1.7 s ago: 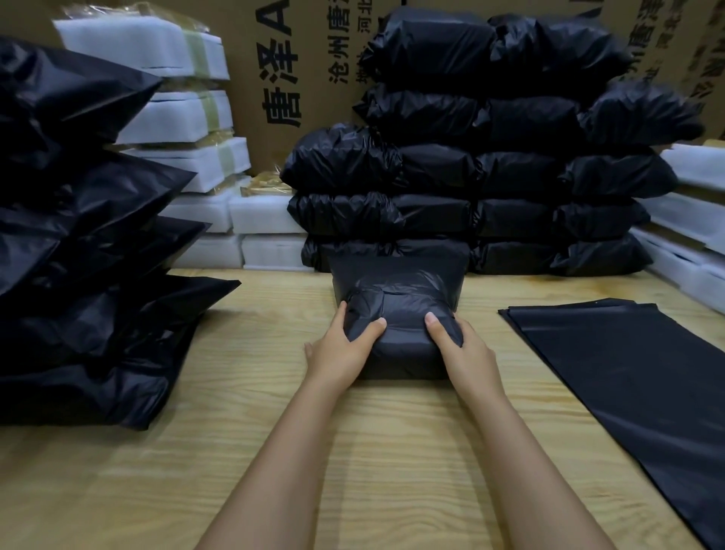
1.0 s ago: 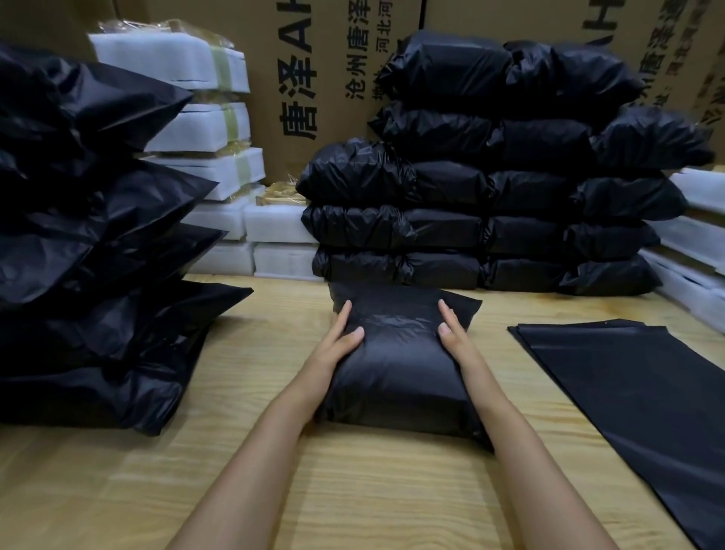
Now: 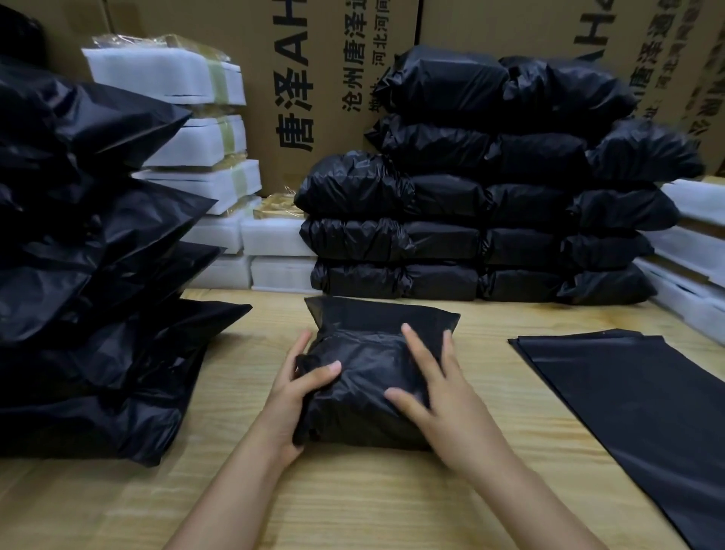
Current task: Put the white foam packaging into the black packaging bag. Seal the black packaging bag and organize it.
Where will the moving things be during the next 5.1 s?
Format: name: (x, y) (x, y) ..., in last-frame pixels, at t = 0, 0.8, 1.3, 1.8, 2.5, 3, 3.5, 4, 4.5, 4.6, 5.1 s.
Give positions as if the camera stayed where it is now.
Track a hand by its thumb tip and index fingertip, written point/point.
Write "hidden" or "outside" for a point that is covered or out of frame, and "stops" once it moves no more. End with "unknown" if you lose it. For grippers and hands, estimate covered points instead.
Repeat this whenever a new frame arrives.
filled black plastic parcel: (374, 376) (360, 289) (318, 124) (337, 138) stops
black plastic mailer bag: (646, 420) (646, 420) (646, 420) (646, 420) (646, 420) (560, 422) (485, 425) (420, 427) (393, 408) (394, 408) (397, 397)
left hand: (340, 367)/(319, 325) (279, 353)/(310, 339) (294, 334)/(318, 353) (274, 355)/(321, 333) (287, 351)/(312, 347) unknown
right hand: (377, 394)/(406, 320) (375, 325)/(360, 274) (328, 153)/(313, 106) (324, 163)/(327, 108) (506, 290)/(521, 248) unknown

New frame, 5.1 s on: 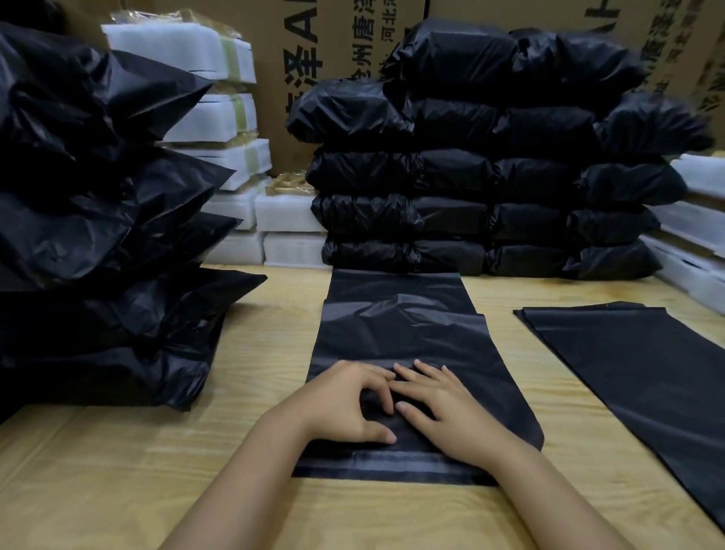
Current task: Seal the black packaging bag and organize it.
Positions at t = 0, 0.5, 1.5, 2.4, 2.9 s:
black plastic mailer bag: (406, 369) (404, 352) (394, 336) (414, 343) (419, 316)
translucent adhesive backing strip: (391, 463) (353, 432) (352, 399) (423, 430) (426, 376)
left hand: (399, 436)/(394, 414) (391, 381)/(394, 386) (367, 346)/(368, 357) (402, 378)/(395, 365) (356, 336)/(370, 304)
right hand: (394, 401)/(375, 375) (374, 410)/(374, 406) (396, 388)/(399, 400) (463, 378)/(453, 386) (446, 367)/(437, 295)

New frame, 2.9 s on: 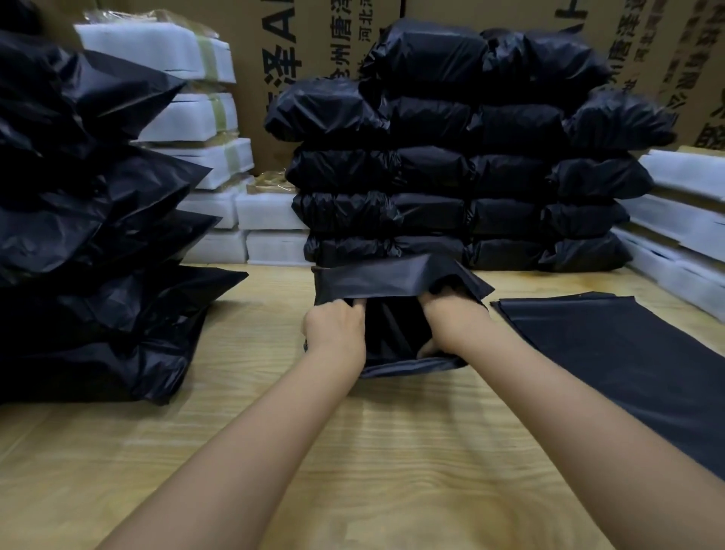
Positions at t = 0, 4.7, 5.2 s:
black plastic mailer bag: (394, 308) (401, 290) (401, 290)
white foam pack with wooden parts: (159, 49) hidden (389, 418)

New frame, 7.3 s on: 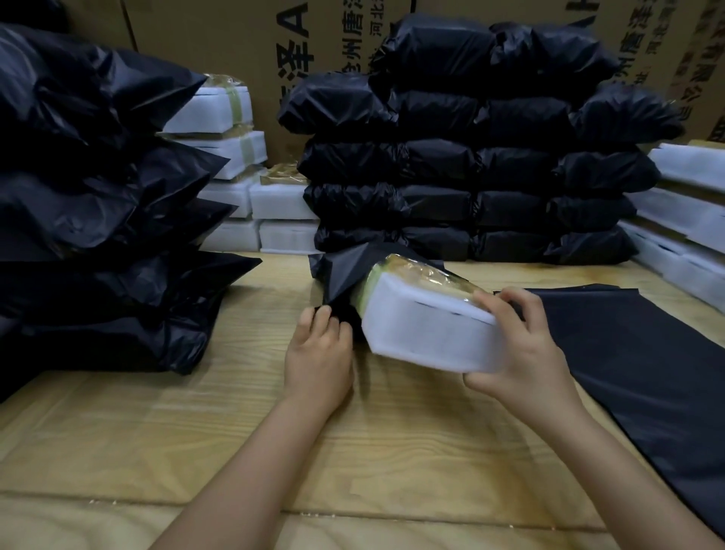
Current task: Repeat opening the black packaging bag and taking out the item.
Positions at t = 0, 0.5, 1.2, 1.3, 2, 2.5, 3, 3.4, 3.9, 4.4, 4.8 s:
black plastic mailer bag: (351, 272) (367, 272) (346, 273) (347, 270) (364, 269) (374, 281) (374, 282) (376, 285) (384, 304) (383, 310) (389, 303)
white foam pack with wooden parts: (428, 318) (381, 338) (378, 341) (375, 338) (363, 325) (358, 323) (359, 326) (361, 315) (357, 312) hidden hidden
left hand: (333, 353)/(336, 338) (418, 381)/(420, 350) (435, 392)/(412, 376) (433, 388)/(415, 370) (432, 374)/(403, 373) (415, 351)/(388, 376) (425, 401)/(399, 356) (424, 384)/(404, 385) (369, 336)/(359, 329) (389, 346)/(369, 322) (360, 287)/(368, 283)
right hand: (467, 376)/(473, 296) (418, 421)/(419, 329) (401, 257)/(415, 243) (394, 267)/(403, 250) (423, 257)/(411, 243) (449, 308)/(442, 300) (367, 331)/(358, 318) (382, 316)/(376, 316) (395, 338)/(398, 329) (401, 332)/(403, 340) (417, 292)/(424, 306)

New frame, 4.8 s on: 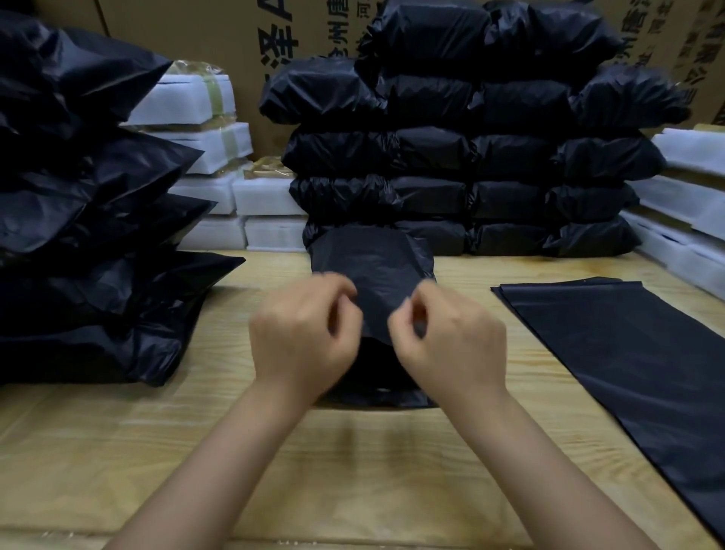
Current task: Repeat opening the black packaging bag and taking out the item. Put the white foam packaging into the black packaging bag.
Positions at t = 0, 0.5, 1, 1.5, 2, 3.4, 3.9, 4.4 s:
black plastic mailer bag: (374, 306) (376, 311) (376, 313) (378, 323) (382, 326) stops
translucent adhesive backing strip: hidden (378, 402) (361, 401) (357, 418) (348, 410) (405, 419) hidden hidden
left hand: (341, 290)/(351, 284) (362, 344)/(352, 306) (305, 319)/(306, 302) (301, 399)/(304, 336) (287, 379)/(292, 332) (275, 383)/(297, 337) (273, 386)/(303, 339) (273, 363)/(298, 336)
right hand: (405, 294)/(413, 309) (375, 345)/(392, 307) (382, 361)/(395, 325) (370, 430)/(385, 361) (319, 370)/(326, 359) (317, 468)/(327, 469) unknown

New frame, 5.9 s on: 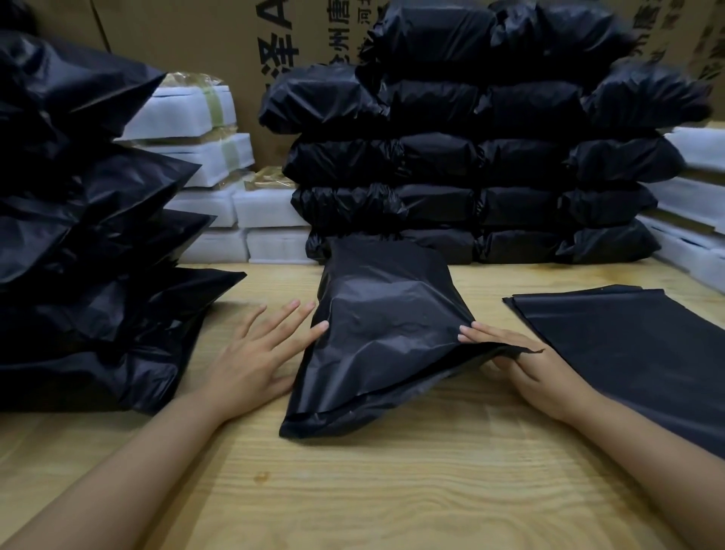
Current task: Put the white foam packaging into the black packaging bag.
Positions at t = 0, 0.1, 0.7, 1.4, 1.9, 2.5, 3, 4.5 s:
black plastic mailer bag: (391, 329) (393, 329) (401, 305) (378, 324) (389, 321) (386, 320) (346, 274) hidden
left hand: (307, 369)/(320, 321) (305, 363)/(326, 327) (285, 302)/(298, 329) (276, 309)/(275, 335) (366, 294)/(360, 271) (356, 293)/(313, 297) (311, 262)/(298, 267) unknown
right hand: (487, 353)/(461, 329) (488, 355)/(461, 332) (498, 300)/(506, 341) (459, 308)/(462, 331) (376, 298)/(384, 272) (446, 300)/(444, 314) (409, 304)/(413, 285) unknown

